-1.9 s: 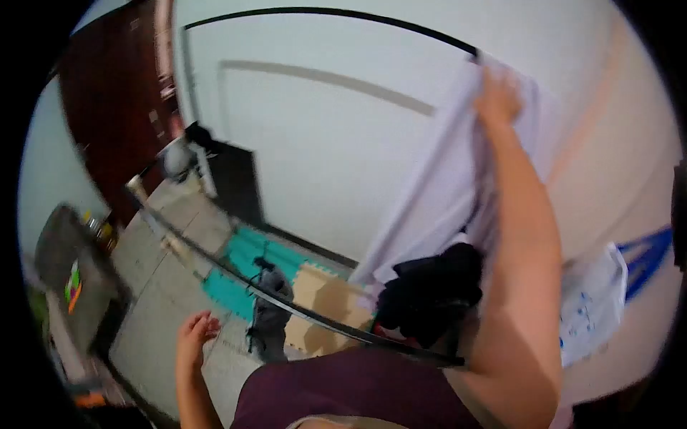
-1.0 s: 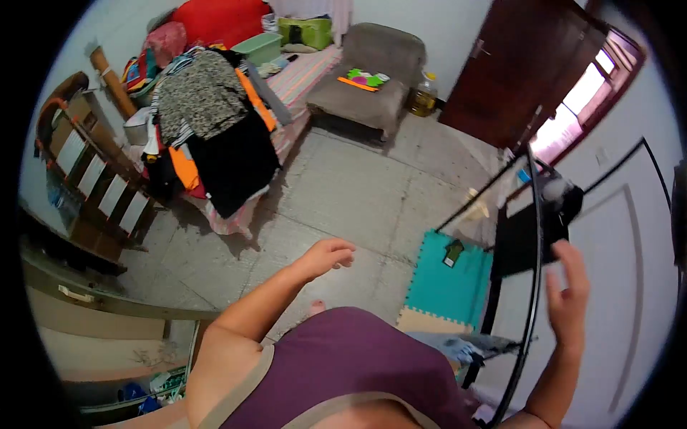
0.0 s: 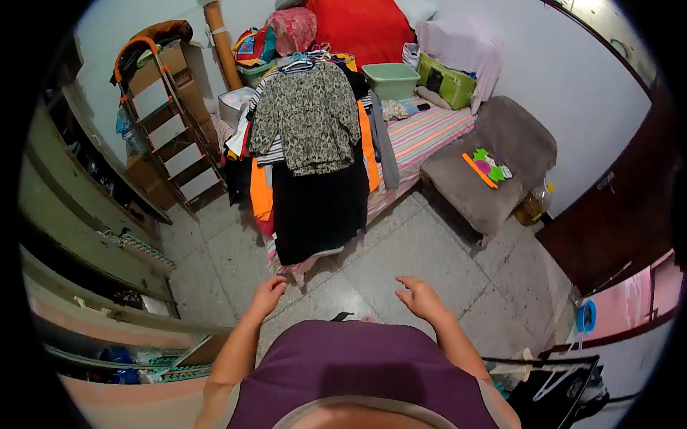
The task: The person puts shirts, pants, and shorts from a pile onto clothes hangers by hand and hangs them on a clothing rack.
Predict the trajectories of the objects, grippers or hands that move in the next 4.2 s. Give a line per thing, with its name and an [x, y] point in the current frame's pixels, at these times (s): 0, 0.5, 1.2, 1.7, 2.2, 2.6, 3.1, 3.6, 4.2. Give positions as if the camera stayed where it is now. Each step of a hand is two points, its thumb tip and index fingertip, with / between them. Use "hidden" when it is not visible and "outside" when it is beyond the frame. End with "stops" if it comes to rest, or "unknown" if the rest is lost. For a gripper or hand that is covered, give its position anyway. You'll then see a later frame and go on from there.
black and beige patterned blouse: [308, 118] [308, 118] [308, 118] [308, 118] [308, 118] [312, 111] [308, 96] [307, 53] [309, 63]
blue wire hanger: hidden [299, 67] [299, 67] [299, 67] [299, 67] [300, 67] [300, 56] [318, 21] [322, 19]
left hand: [284, 286]/[285, 281] [319, 217]/[317, 211] [293, 110]/[292, 108] [281, 86]/[277, 84] [276, 83]/[272, 80] [277, 80]/[273, 78] [285, 66]/[282, 70] [286, 22]/[284, 25] [279, 16]/[281, 18]
right hand: [400, 293]/[401, 279] [431, 257]/[432, 247] [368, 169]/[372, 166] [364, 170]/[369, 168] [360, 168]/[366, 168] [360, 170]/[365, 171] [362, 164]/[365, 163] [383, 131]/[385, 127] [329, 12]/[340, 4]

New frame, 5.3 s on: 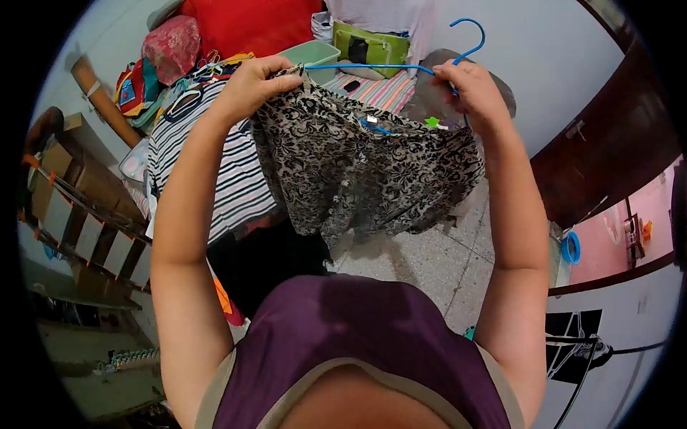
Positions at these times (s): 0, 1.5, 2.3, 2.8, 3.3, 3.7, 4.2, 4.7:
black and beige patterned blouse: [360, 166] [242, 245] [146, 154] [191, 175] [194, 176] [190, 172] [159, 197] [159, 197]
blue wire hanger: [413, 91] [388, 198] [352, 204] [337, 189] [336, 205] [325, 206] [336, 185] [330, 149]
black and white striped shirt: [220, 172] [220, 172] [220, 172] [220, 172] [182, 93] [182, 94] [146, 79] [110, 73]
white plastic hanger: [185, 102] [185, 102] [185, 102] [185, 102] [182, 96] [184, 98] [175, 72] [175, 47]
left hand: [298, 81]/[294, 82] [144, 201]/[167, 194] [104, 100]/[111, 95] [162, 108]/[163, 110] [164, 111]/[157, 108] [164, 110]/[157, 109] [147, 84]/[144, 91] [137, 65]/[134, 70]
right hand: [439, 67]/[439, 84] [419, 186]/[410, 193] [345, 203]/[345, 191] [328, 188]/[333, 181] [333, 211]/[331, 210] [327, 209]/[326, 213] [329, 182]/[327, 186] [320, 151]/[319, 152]

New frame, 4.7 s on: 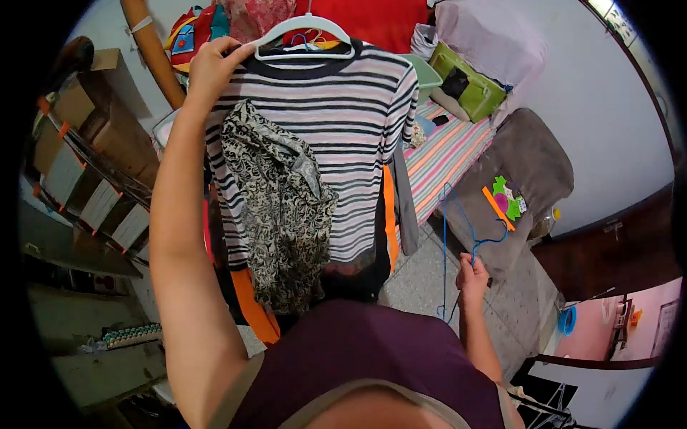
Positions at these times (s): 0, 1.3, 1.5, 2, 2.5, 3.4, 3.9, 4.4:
blue wire hanger: [464, 249] [421, 205] [431, 203] [415, 211] [424, 217] [420, 259] [443, 313] [457, 374]
black and white striped shirt: [317, 139] [315, 208] [313, 201] [302, 203] [305, 210] [294, 223] stops
white plastic hanger: [305, 38] [367, 196] [371, 187] [360, 198] [402, 128] [367, 240] [412, 302] [436, 357]
left hand: [251, 46]/[240, 51] [256, 183]/[258, 175] [229, 169]/[234, 173] [202, 159]/[210, 160] [211, 199]/[217, 198] [343, 257]/[345, 245] [440, 323]/[450, 304] [465, 359]/[470, 353]
right hand: [465, 259]/[462, 258] [404, 197]/[393, 203] [413, 191]/[407, 197] [399, 203]/[396, 211] [444, 185]/[423, 187] [409, 243]/[401, 250] [454, 313]/[435, 304] [456, 364]/[443, 362]

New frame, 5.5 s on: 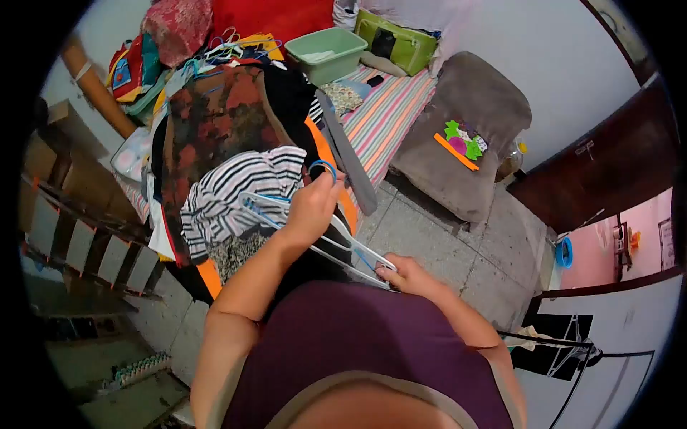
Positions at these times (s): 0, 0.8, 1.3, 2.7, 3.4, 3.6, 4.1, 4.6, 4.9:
black and beige patterned blouse: [236, 253] [236, 253] [236, 253] [264, 219] [290, 29] outside [342, 47] [336, 64] [336, 64]
blue wire hanger: [320, 225] [370, 147] [390, 84] [328, 68] hidden hidden hidden hidden hidden
black and white striped shirt: [238, 195] [258, 193] [253, 201] [274, 177] [348, 44] [363, 5] [373, 73] [334, 62] [334, 62]
white plastic hanger: [322, 236] [365, 150] [387, 85] [326, 71] hidden hidden hidden hidden hidden
left hand: [340, 182]/[342, 173] [262, 160]/[259, 151] [232, 185]/[225, 181] [256, 166]/[271, 160] [284, 158]/[284, 144] [266, 178]/[267, 172] [277, 168]/[278, 166] [279, 177]/[279, 174] [272, 198]/[271, 196]
right hand: [378, 272]/[375, 266] [385, 181]/[383, 184] [394, 93]/[394, 97] [270, 154]/[255, 166] [343, 50]/[327, 52] outside [377, 73]/[369, 76] [320, 43]/[318, 41] [252, 70]/[252, 66]

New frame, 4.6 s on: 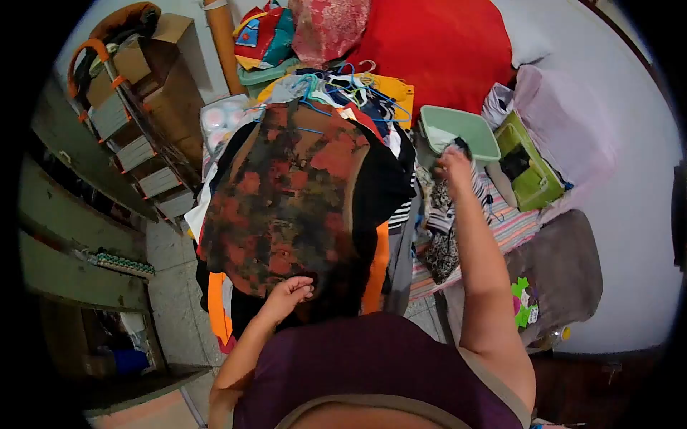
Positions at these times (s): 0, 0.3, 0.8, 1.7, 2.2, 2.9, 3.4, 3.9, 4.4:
red and brown floral vest: [288, 198] [288, 198] [277, 213] [275, 261] [274, 284] [275, 283] [276, 283] [265, 286] [263, 310]
blue wire hanger: [311, 116] [311, 116] [309, 118] [275, 228] [242, 274] [246, 266] [250, 262] [253, 270] [281, 277]
left hand: [308, 288]/[312, 281] [291, 299]/[295, 292] [274, 312]/[278, 306] [189, 248]/[167, 222] [174, 307]/[170, 300] [177, 310]/[173, 302] [178, 308]/[177, 301] [170, 303]/[172, 296] [182, 266]/[183, 254]
right hand: [444, 156]/[445, 150] [359, 143]/[363, 136] [335, 134]/[343, 131] [381, 236]/[379, 227] [371, 263]/[361, 253] [342, 244]/[343, 229] [360, 245]/[348, 235] [343, 268]/[330, 261] [387, 349]/[390, 324]

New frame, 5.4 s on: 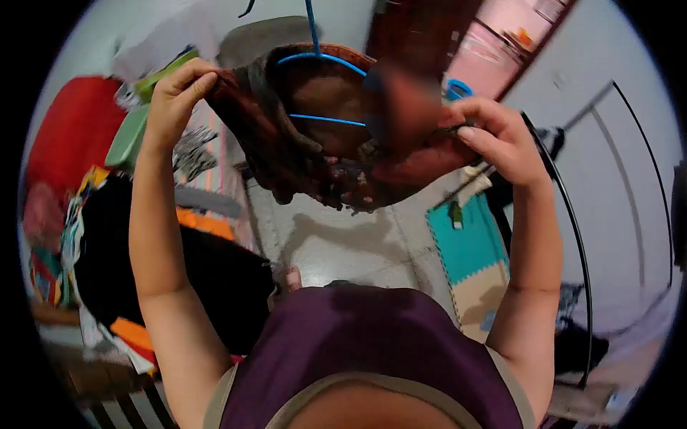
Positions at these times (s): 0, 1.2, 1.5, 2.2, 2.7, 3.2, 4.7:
red and brown floral vest: [338, 139] [570, 202] [555, 194] [627, 299] [648, 229] [617, 172] [629, 248]
blue wire hanger: [322, 86] [636, 165] [642, 179] hidden hidden hidden [658, 230]
left hand: [212, 75]/[217, 77] [489, 176]/[490, 176] [484, 143]/[487, 149] [442, 179]/[442, 183] [468, 177]/[469, 181] [467, 168]/[467, 171] [484, 206]/[483, 209]
right hand: [463, 131]/[452, 124] [660, 232]/[656, 224] [659, 244]/[655, 240] unknown

